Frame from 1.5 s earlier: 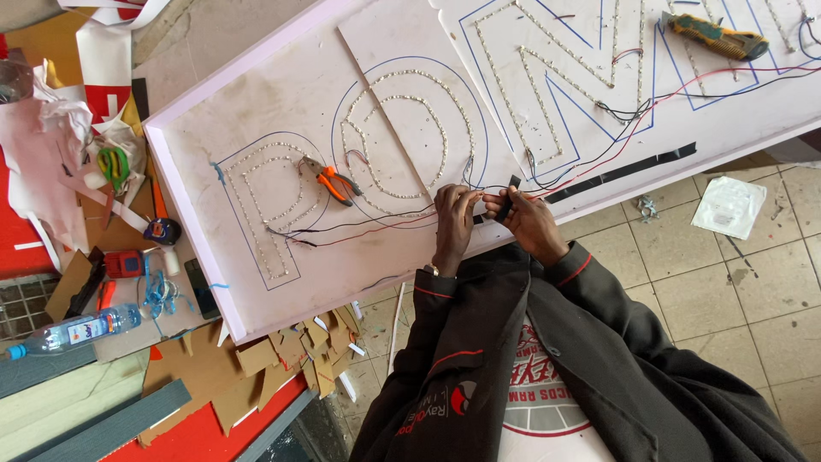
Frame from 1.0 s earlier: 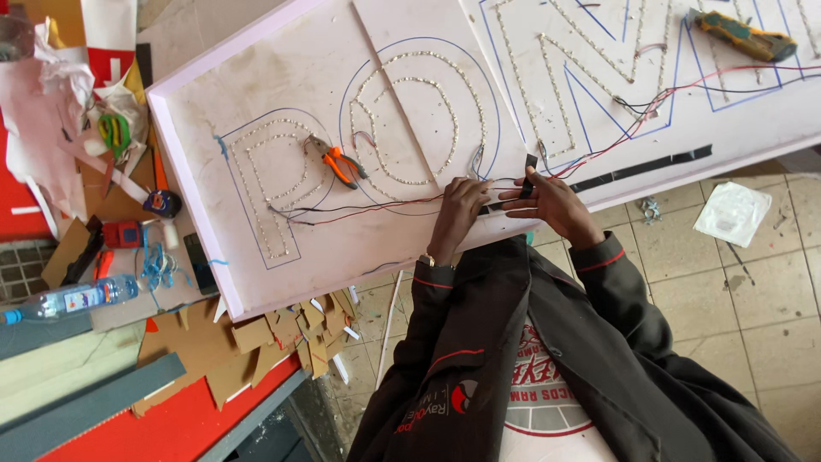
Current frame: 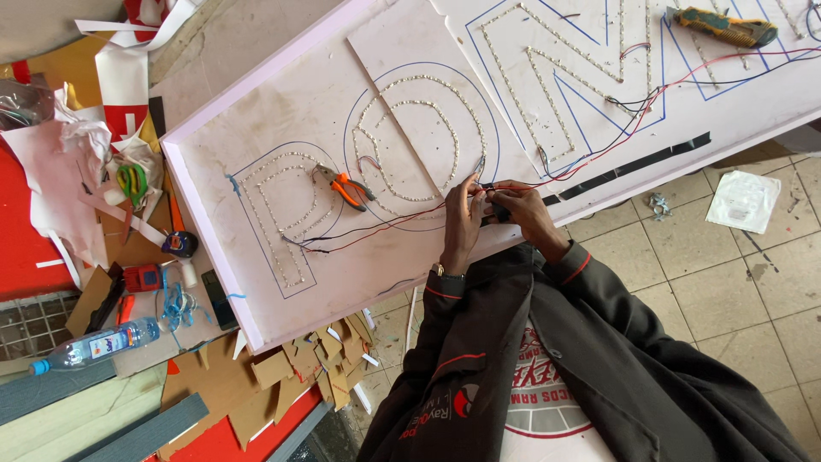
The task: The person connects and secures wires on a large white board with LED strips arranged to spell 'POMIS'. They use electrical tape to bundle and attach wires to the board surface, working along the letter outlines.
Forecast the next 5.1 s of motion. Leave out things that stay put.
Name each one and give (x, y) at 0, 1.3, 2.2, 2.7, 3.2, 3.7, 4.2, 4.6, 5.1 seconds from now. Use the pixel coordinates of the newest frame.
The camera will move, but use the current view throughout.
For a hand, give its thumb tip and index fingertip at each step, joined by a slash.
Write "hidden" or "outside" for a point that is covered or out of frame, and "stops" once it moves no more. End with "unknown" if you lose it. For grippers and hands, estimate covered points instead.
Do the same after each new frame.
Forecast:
black electrical tape piece: (490, 195) (495, 204) (501, 193) (498, 198) (496, 201) (505, 192) (504, 199) (500, 210) (503, 198)
red and black wires: (482, 189) (487, 194) (489, 197) (490, 196) stops
left hand: (481, 193)/(477, 174) (483, 195)/(489, 195) (494, 206)/(499, 203) (490, 211)/(495, 205) (491, 197)/(496, 198) (500, 208)/(501, 202) (493, 210)/(500, 206) (492, 206)/(499, 208) (503, 209)/(503, 193)
right hand: (488, 191)/(489, 187) (504, 204)/(491, 193) (502, 188)/(497, 186) (497, 188)/(509, 154) (499, 206)/(501, 202) (504, 191)/(511, 194) (511, 192)/(516, 189) (503, 213)/(504, 207) (504, 190)/(509, 191)

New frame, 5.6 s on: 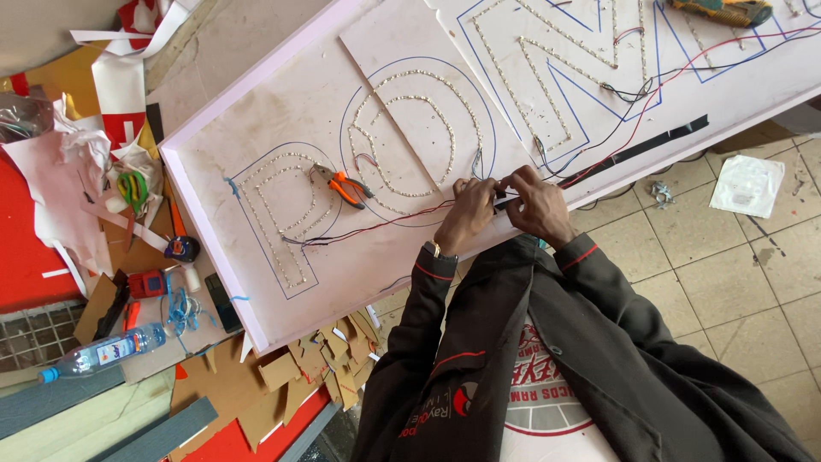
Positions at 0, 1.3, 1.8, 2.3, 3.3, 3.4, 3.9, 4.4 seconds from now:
left hand: (488, 196)/(501, 192) (496, 194)/(505, 193) (495, 186)/(500, 188) (495, 197)/(499, 188) (493, 194)/(503, 190) (491, 196)/(501, 190) (489, 199)/(496, 190) (458, 204)/(457, 202)
right hand: (513, 204)/(501, 186) (515, 190)/(511, 177) (503, 195)/(505, 192) stops

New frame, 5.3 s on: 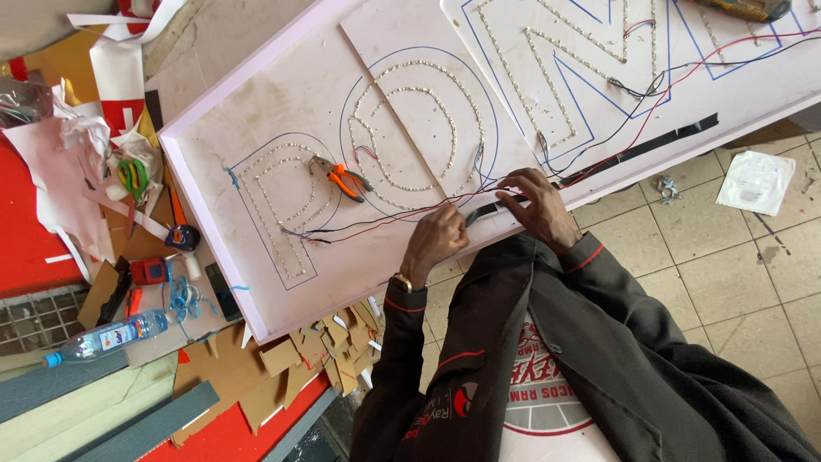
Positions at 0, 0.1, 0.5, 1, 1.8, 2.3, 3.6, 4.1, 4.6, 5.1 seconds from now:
black electrical tape piece: (472, 217) (482, 213) (505, 200) (537, 182) (507, 177) (492, 174) (493, 182) (500, 165) (500, 164) (497, 179)
red and black wires: (490, 190) (496, 184) (496, 184) (502, 184) (492, 177) (484, 172) (486, 175) (491, 173) stops
left hand: (463, 231)/(457, 232) (475, 231)/(469, 232) (491, 225)/(479, 226) (498, 179)/(492, 168) (485, 176)/(490, 172) (480, 173)/(480, 169) (477, 172)/(488, 168) (492, 178)/(492, 166) (498, 178)/(499, 176) (488, 180)/(498, 180)
right hand: (498, 195)/(498, 187) (491, 206)/(489, 196) (500, 231)/(488, 207) (531, 171)/(527, 180) (503, 168)/(499, 168) (489, 172)/(493, 169) (498, 176)/(488, 173) (503, 158)/(498, 156) (496, 151)/(499, 139) (506, 177)/(493, 170)

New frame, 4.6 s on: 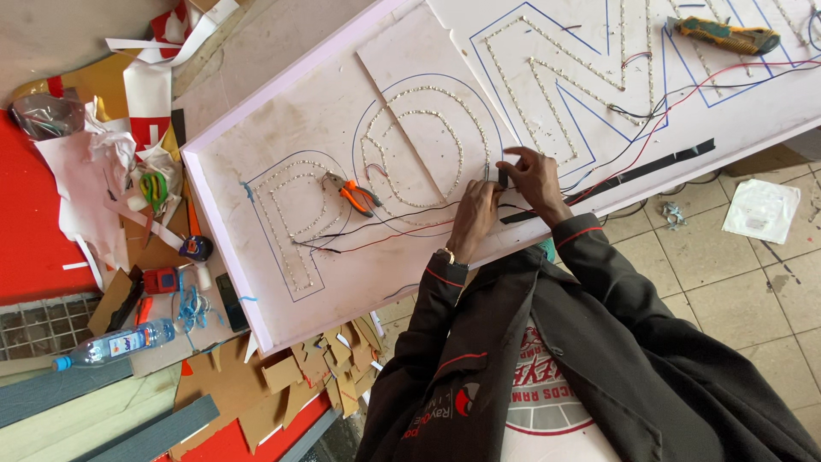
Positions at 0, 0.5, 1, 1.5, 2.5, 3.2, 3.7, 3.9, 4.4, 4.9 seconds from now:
black electrical tape piece: (503, 178) (500, 193) (503, 182) (502, 192) (503, 178) (502, 192) (506, 190) (505, 189) (504, 196) (503, 189)
right hand: (499, 166)/(502, 155) (508, 191)/(496, 184) (508, 178)/(506, 175) (505, 181)/(509, 161) (501, 179)/(505, 183) (510, 195)/(503, 183) (506, 184)/(508, 184) (505, 182)/(509, 183) (504, 194)/(507, 175) (507, 188)/(509, 188)

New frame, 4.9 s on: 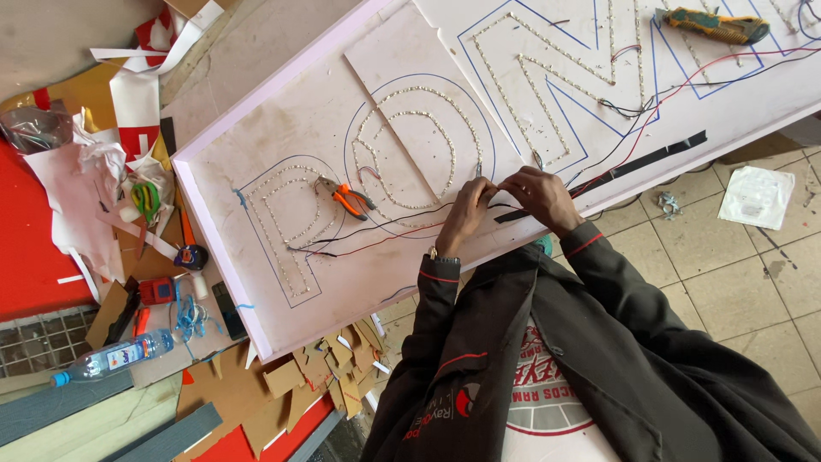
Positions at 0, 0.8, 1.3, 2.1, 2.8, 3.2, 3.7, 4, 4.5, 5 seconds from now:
red and black wires: (494, 189) (497, 190) (500, 189) (497, 192) (498, 191) (497, 192) (498, 194) (518, 194) stops
left hand: (495, 189)/(497, 193) (499, 191)/(501, 195) (498, 188)/(504, 194) (491, 193)/(501, 195) (495, 192)/(501, 197) (492, 195)/(501, 192) (495, 197)/(500, 195) (501, 223)/(498, 213) (502, 219)/(505, 220) (515, 215)/(512, 211)
right hand: (501, 186)/(503, 187) (499, 190)/(504, 177) (504, 190)/(506, 188) (502, 191)/(501, 194) (500, 189)/(507, 192) (496, 194)/(507, 198) (501, 190)/(510, 195) (534, 155)/(525, 160) (553, 175)/(545, 181) (518, 227)/(519, 215)

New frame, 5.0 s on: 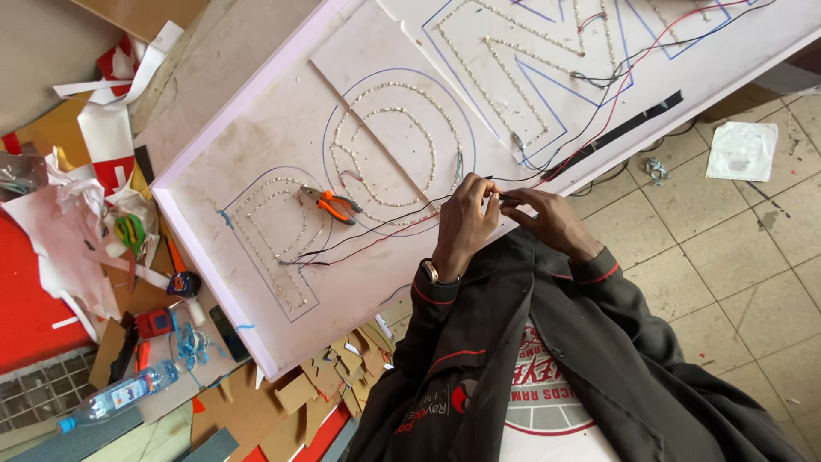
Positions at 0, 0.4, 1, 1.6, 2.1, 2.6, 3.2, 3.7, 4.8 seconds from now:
black electrical tape piece: (508, 199) (573, 142) (578, 126) (558, 136) (564, 142) (556, 135) (552, 136) (554, 129) (559, 136)
red and black wires: (503, 181) (503, 181) (537, 146) (529, 143) (533, 144) (531, 150) (535, 142) (540, 140) (544, 145)
left hand: (498, 199)/(494, 196) (557, 165)/(556, 150) (552, 142)/(555, 134) (550, 138)/(552, 140) (551, 132)/(552, 125) (542, 133)/(547, 129) (540, 138)/(544, 133) (551, 141)/(547, 137) (559, 146)/(564, 141)
right hand: (502, 211)/(502, 199) (570, 138)/(565, 146) (574, 117)/(564, 131) (556, 130)/(553, 131) (554, 128)/(552, 129) (556, 144)/(569, 170) (557, 136)/(554, 136) (547, 123)/(547, 124) (548, 110)/(542, 81)

